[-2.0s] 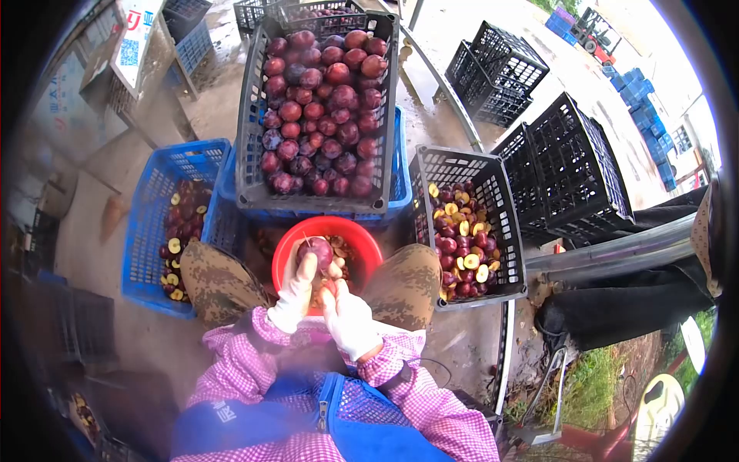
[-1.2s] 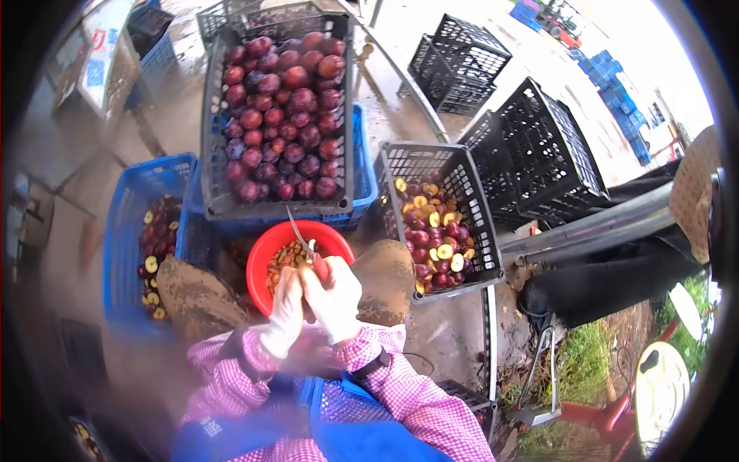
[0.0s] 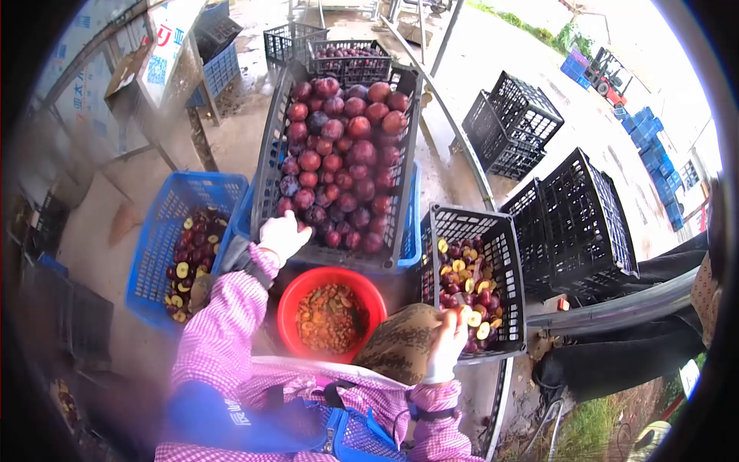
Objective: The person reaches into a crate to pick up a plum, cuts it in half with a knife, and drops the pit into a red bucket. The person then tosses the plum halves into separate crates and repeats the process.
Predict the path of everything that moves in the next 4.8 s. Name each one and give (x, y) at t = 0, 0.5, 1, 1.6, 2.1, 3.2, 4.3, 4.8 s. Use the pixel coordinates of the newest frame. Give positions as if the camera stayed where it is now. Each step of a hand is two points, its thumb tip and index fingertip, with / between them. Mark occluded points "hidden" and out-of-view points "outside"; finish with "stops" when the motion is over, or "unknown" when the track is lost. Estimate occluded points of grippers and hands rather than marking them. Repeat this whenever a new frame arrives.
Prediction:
red-handled curved knife: (464, 307) (377, 294) (336, 319) (341, 341) (343, 344) (337, 335) (332, 327) (410, 296)
red-purple plum: (291, 222) (324, 254) (327, 314) (316, 317) (326, 323) (323, 309) (334, 344) (338, 324)
left hand: (306, 226)/(285, 211) (330, 265)/(319, 233) (338, 323)/(331, 297) (320, 331)/(322, 303) (328, 332)/(331, 306) (327, 313)/(326, 291) (333, 313)/(339, 337) (330, 300)/(352, 321)
right hand: (450, 308)/(442, 310) (377, 305)/(363, 312) (336, 332)/(346, 330) (343, 351)/(341, 361) (342, 351)/(347, 350) (332, 339)/(341, 337) (341, 325)/(349, 324) (408, 296)/(394, 307)

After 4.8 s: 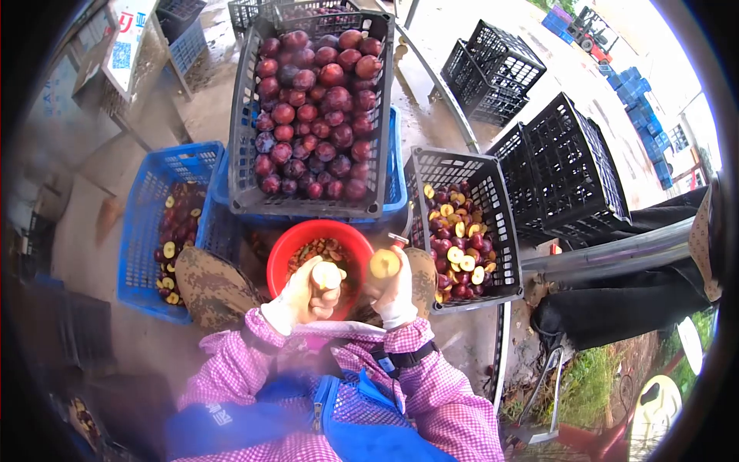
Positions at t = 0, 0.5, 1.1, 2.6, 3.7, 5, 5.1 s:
red-handled curved knife: (400, 239) (450, 214) (397, 241) (327, 284) (321, 290) (332, 289) (342, 270)
red-purple plum: hidden hidden (280, 154) (301, 257) (300, 263) (277, 227) (290, 237)
left hand: (316, 251)/(341, 271) (379, 213)/(378, 183) (286, 157)/(277, 141) (276, 236)/(311, 242) (308, 261)/(310, 243) (261, 229)/(285, 218) (275, 233)/(292, 221)
right hand: (397, 239)/(384, 252) (427, 226)/(409, 216) (387, 253)/(379, 251) (329, 295)/(332, 304) (317, 295)/(325, 289) (330, 292)/(337, 286) (338, 281)/(342, 276)

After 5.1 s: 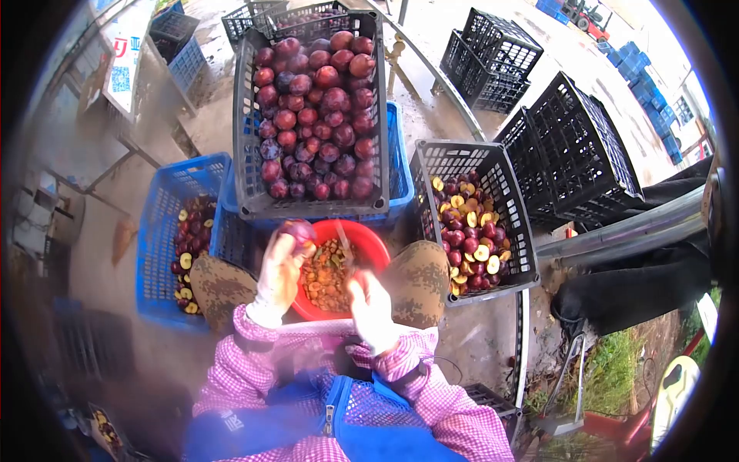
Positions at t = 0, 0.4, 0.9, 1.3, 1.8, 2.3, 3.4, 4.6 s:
red-handled curved knife: (351, 266) (344, 240) (385, 235) (315, 177) (481, 224) (420, 247) (358, 235) (362, 212)
red-purple plum: (297, 237) (337, 271) (337, 291) (309, 276) hidden hidden hidden hidden
red-purple plum: hidden hidden hidden hidden hidden (322, 182) (347, 261) (350, 233)
left hand: (281, 234)/(297, 221) (331, 263)/(336, 256) (330, 261)/(353, 289) (302, 261)/(322, 257) (337, 161)/(334, 152) (318, 172)/(321, 172) (333, 260)/(334, 235) (332, 230)/(337, 213)
right hand: (347, 277)/(351, 272) (340, 251)/(348, 257) (376, 245)/(363, 251) (314, 202)/(301, 200) (470, 235)/(450, 233) (416, 255)/(402, 257) (334, 268)/(354, 238) (341, 236)/(345, 216)

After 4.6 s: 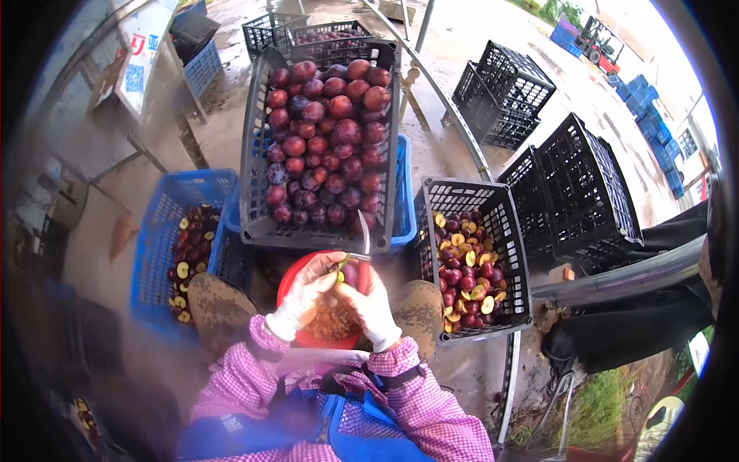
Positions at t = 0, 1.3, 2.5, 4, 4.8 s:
red-handled curved knife: (364, 254) (348, 287) (333, 319) (313, 308) (300, 313)
red-purple plum: (350, 274) (311, 308) (305, 300) (301, 290) (312, 332)
left hand: (333, 270)/(339, 252) (323, 318)/(314, 288) (305, 313)/(311, 286) (285, 283)/(307, 274) (296, 298)/(327, 323)
right hand: (341, 276)/(347, 256) (339, 305)/(337, 309) (335, 330)/(333, 345) (312, 319)/(323, 312) (315, 316)/(323, 314)

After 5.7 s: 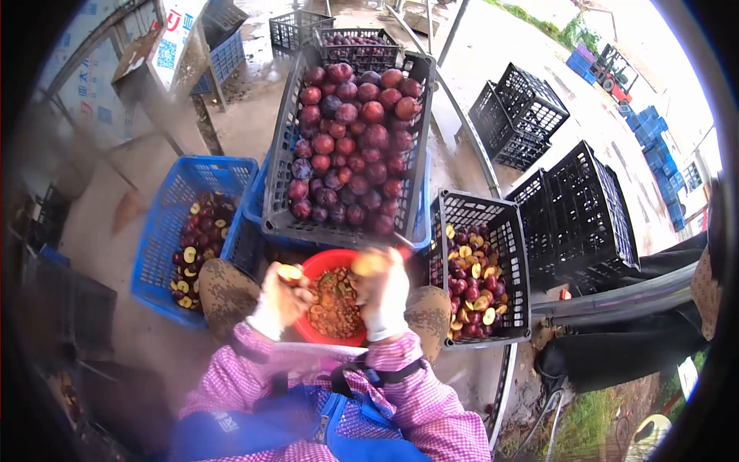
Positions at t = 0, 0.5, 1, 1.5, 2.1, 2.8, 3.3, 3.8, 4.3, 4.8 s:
red-handled curved knife: (404, 245) (490, 281) (413, 290) (397, 278) (386, 279) (360, 313) (359, 322) (371, 317) (354, 323) (351, 317)
dark purple plum: hidden hidden (339, 202) (367, 297) (350, 306) (346, 310) (345, 317) (335, 289) (335, 299) (342, 302)
left hand: (278, 255)/(298, 264) (369, 198)/(357, 183) (345, 204)/(338, 187) (369, 293)/(371, 278) (361, 323)/(349, 285) (353, 321)/(342, 291) (352, 326)/(346, 299) (336, 300)/(333, 270) (338, 313)/(322, 268) (329, 293)/(338, 283)
right hand: (379, 257)/(369, 250) (468, 282)/(462, 270) (405, 300)/(398, 297) (386, 282)/(376, 276) (379, 292)/(370, 293) (358, 322)/(357, 325) (352, 330)/(345, 336) (371, 323)/(367, 342) (355, 334)/(357, 329) (348, 326)/(352, 324)

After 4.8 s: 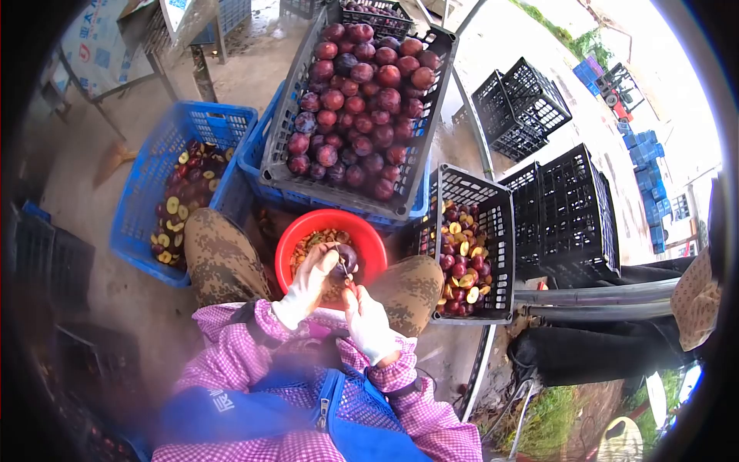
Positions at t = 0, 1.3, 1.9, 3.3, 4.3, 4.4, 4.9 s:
red-handled curved knife: (348, 278) (339, 278) (376, 256) (382, 203) (418, 262) (413, 256) (361, 251)
dark purple plum: (342, 261) (336, 255) (329, 235) (328, 234) hidden hidden hidden
red-purple plum: hidden hidden hidden hidden (365, 151) (368, 164) (344, 248)
left hand: (331, 250)/(339, 242) (329, 250)/(346, 246) (312, 223)/(323, 216) (330, 240)/(345, 244) (369, 148)/(364, 137) (367, 163)/(367, 147) (345, 266)/(350, 228)
right hand: (345, 288)/(347, 287) (335, 284)/(343, 283) (371, 268)/(367, 270) (370, 223)/(351, 215) (412, 271)/(402, 268) (411, 264)/(398, 263) (363, 264)/(355, 277)

